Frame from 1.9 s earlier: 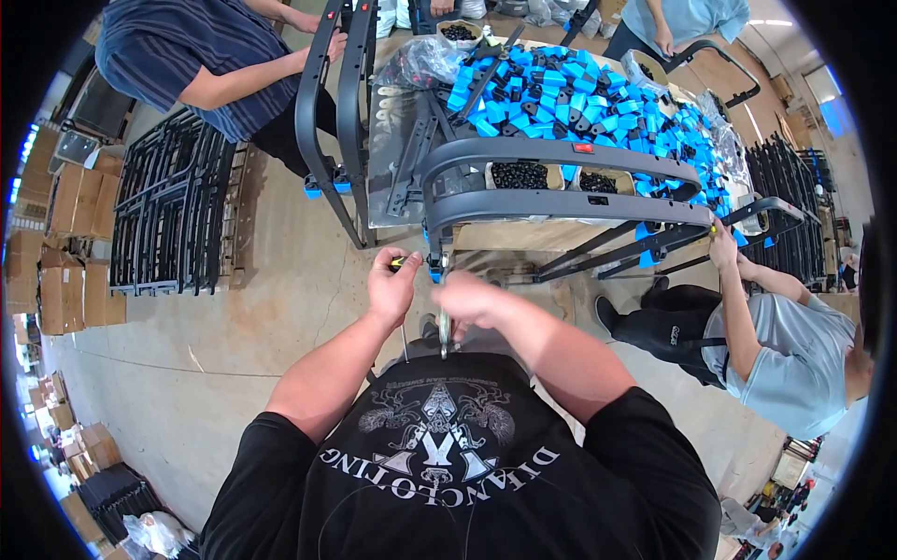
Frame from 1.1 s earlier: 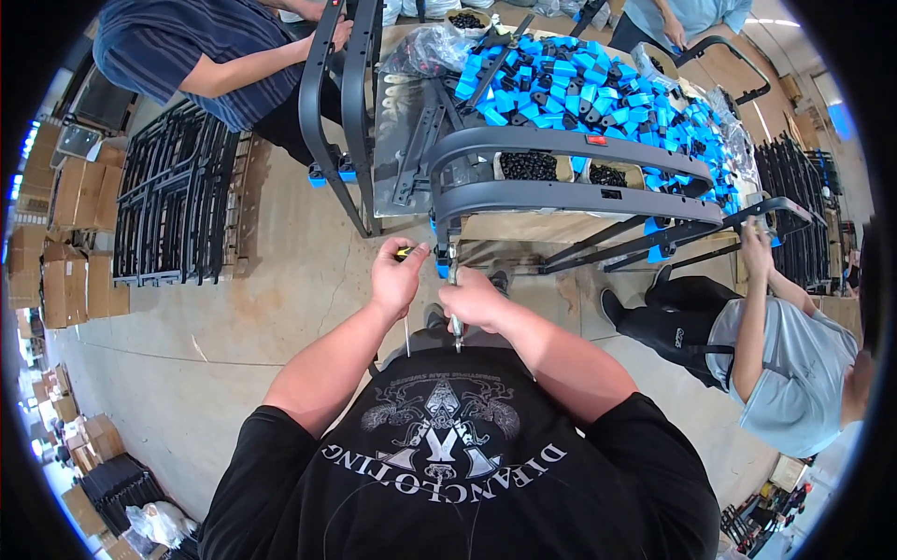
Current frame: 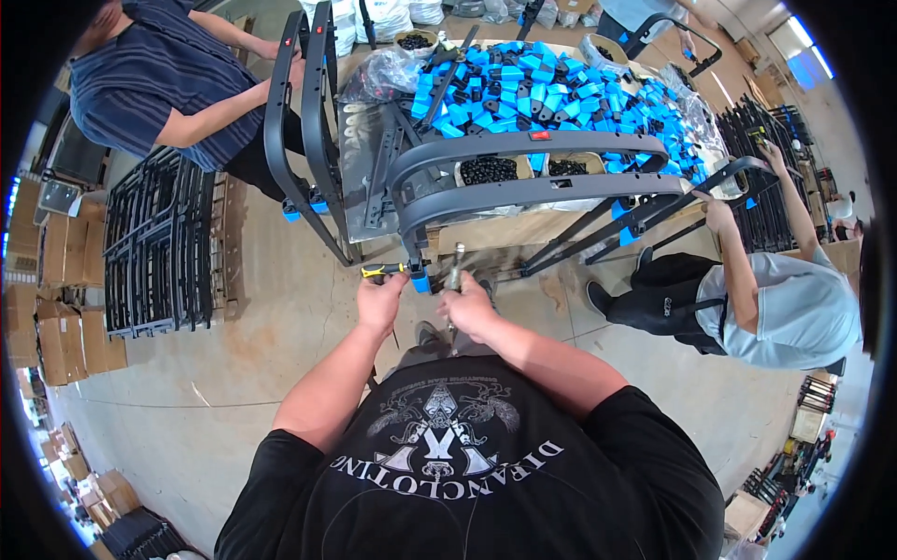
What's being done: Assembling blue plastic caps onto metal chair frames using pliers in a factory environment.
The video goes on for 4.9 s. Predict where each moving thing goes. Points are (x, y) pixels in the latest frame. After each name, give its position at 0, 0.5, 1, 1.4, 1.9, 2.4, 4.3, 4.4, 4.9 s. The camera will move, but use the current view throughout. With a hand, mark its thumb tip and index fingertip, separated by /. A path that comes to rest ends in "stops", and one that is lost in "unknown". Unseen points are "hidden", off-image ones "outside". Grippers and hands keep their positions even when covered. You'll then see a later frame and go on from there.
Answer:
yellow and black T-handle hex key: (381, 272) (438, 287) (593, 259) (637, 239) (618, 225) (614, 224) (630, 225) stops
silver ratchet wrench: (455, 280) (519, 287) (591, 259) (614, 258) (635, 259) (650, 260) (626, 256) (643, 270) (637, 266)
left hand: (404, 276)/(394, 282) (437, 301)/(438, 295) (579, 259)/(578, 261) (605, 246)/(589, 229) (627, 248)/(608, 232) (634, 254)/(625, 241) (616, 261)/(607, 263) (621, 256)/(618, 259) (621, 257)/(615, 258)
right hand: (444, 295)/(445, 289) (508, 300)/(508, 287) (605, 262)/(587, 249) (651, 241)/(645, 241) (638, 217)/(630, 227) (639, 217)/(625, 229) (633, 222)/(630, 237) stops

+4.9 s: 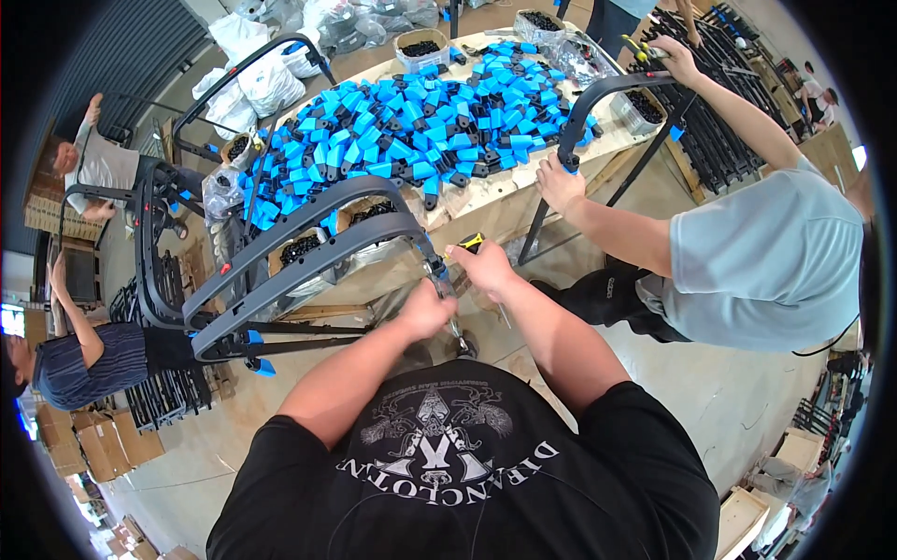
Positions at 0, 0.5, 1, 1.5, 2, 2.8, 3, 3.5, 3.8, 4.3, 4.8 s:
yellow and black T-handle hex key: (469, 244) (476, 246) (469, 248) (466, 244) (508, 244) (329, 248) stops
silver ratchet wrench: (447, 308) (454, 308) (449, 301) (409, 311) (298, 305) (306, 261) stops
black metal frame with blue caps: (303, 266) (303, 266) (303, 266) (303, 266) (303, 266) (303, 266) (310, 279) (322, 282) (314, 291) (326, 313) (357, 313)
left hand: (449, 293)/(447, 294) (456, 289)/(454, 298) (460, 296)/(442, 291) (418, 305)/(415, 299) (309, 296)/(305, 288) (303, 389)/(297, 379) (282, 358)/(272, 352) (281, 356)/(282, 363) (277, 366)/(280, 375) (285, 379)/(284, 387) (289, 355)/(281, 351)
right hand: (451, 253)/(461, 264) (455, 250)/(465, 261) (466, 280)/(476, 282) (465, 265)/(473, 246) (473, 257)/(497, 241) (351, 293)/(357, 280) (443, 285)/(458, 277) (453, 272)/(473, 263) (443, 278)/(451, 273) (442, 286)/(452, 283) (459, 276)/(468, 266)

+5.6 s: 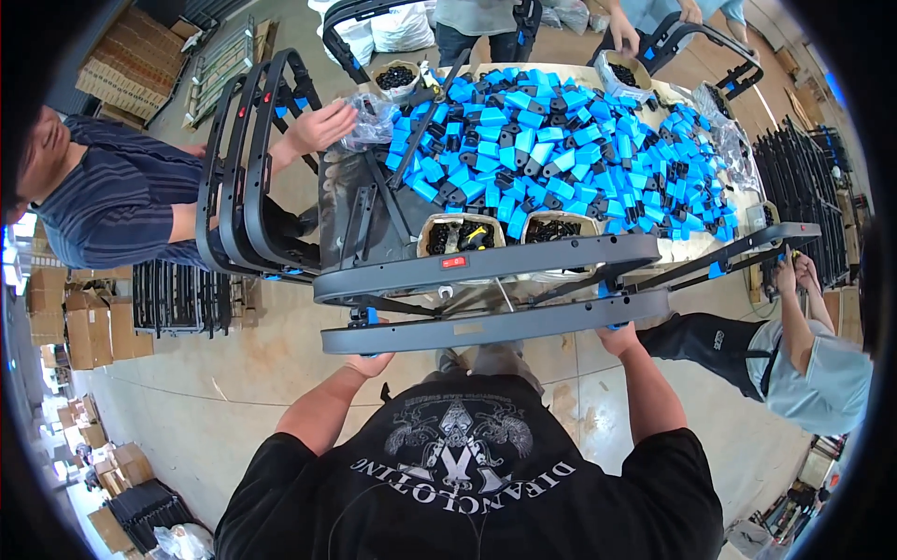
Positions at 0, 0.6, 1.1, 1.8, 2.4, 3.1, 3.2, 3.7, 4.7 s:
black metal frame with blue caps: (493, 329) (498, 293) (476, 328) stops
small red and black clip: hidden hidden hidden hidden hidden (346, 113) (381, 106) (429, 292) (443, 305)
left hand: (396, 345)/(389, 335) (397, 348)/(380, 340) (267, 297)/(264, 290) (388, 156)/(376, 127) (367, 131)/(358, 123) (364, 109)/(358, 101) (387, 110)/(378, 103) (446, 312)/(449, 291) (459, 337)/(460, 316)
right hand: (590, 321)/(595, 305) (684, 222)/(698, 202) (452, 198)/(461, 192) (463, 218)/(467, 209) (457, 223)/(464, 213) (451, 222)/(458, 214) (456, 218)/(463, 211) (449, 213)/(463, 202) (450, 213)/(459, 197)

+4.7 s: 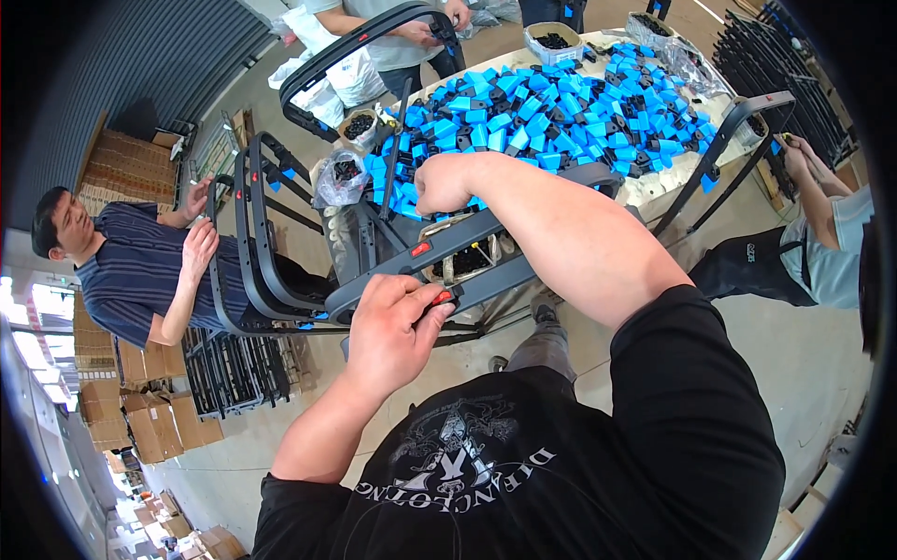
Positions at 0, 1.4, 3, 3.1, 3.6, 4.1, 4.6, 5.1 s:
small red and black clip: (442, 297) (491, 265) hidden hidden hidden hidden hidden hidden
left hand: (445, 311)/(438, 292) (383, 346)/(318, 320) (309, 500)/(317, 502) (306, 501)/(314, 502) (288, 516)/(291, 516) (221, 469)/(225, 470) (209, 436)/(212, 440) (200, 394)/(199, 392)
right hand: (425, 217)/(432, 202) (434, 196)/(443, 189) (270, 371)/(274, 367) (258, 373)/(261, 370) (245, 409)/(248, 406) (218, 394)/(219, 391) (247, 418)/(249, 416) (222, 463)/(228, 467)

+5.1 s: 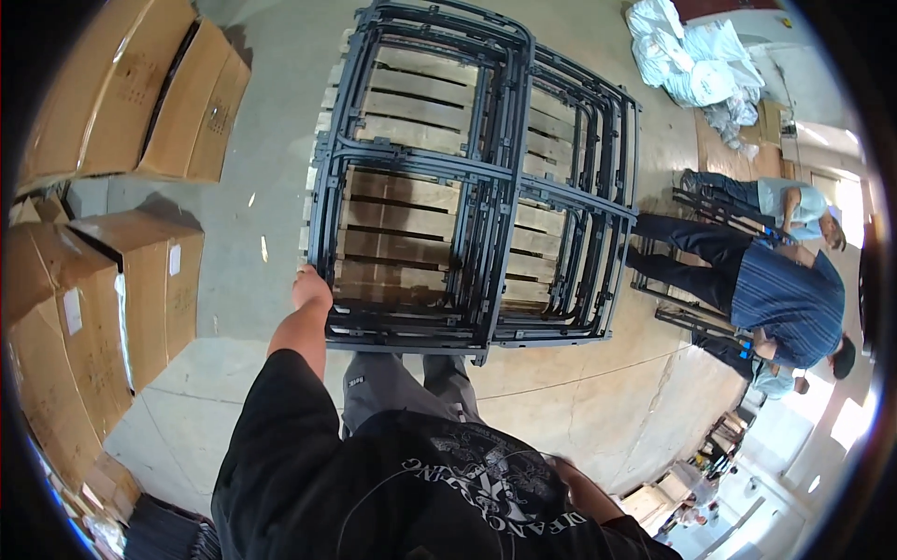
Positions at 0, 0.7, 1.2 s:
bare black metal frame: (418, 168) (425, 182) (586, 230)
left hand: (321, 280)/(308, 272) (285, 288)/(276, 289) (359, 336)/(357, 346)
right hand: (539, 463)/(543, 462) (489, 293)/(476, 305) (624, 392)/(592, 403)

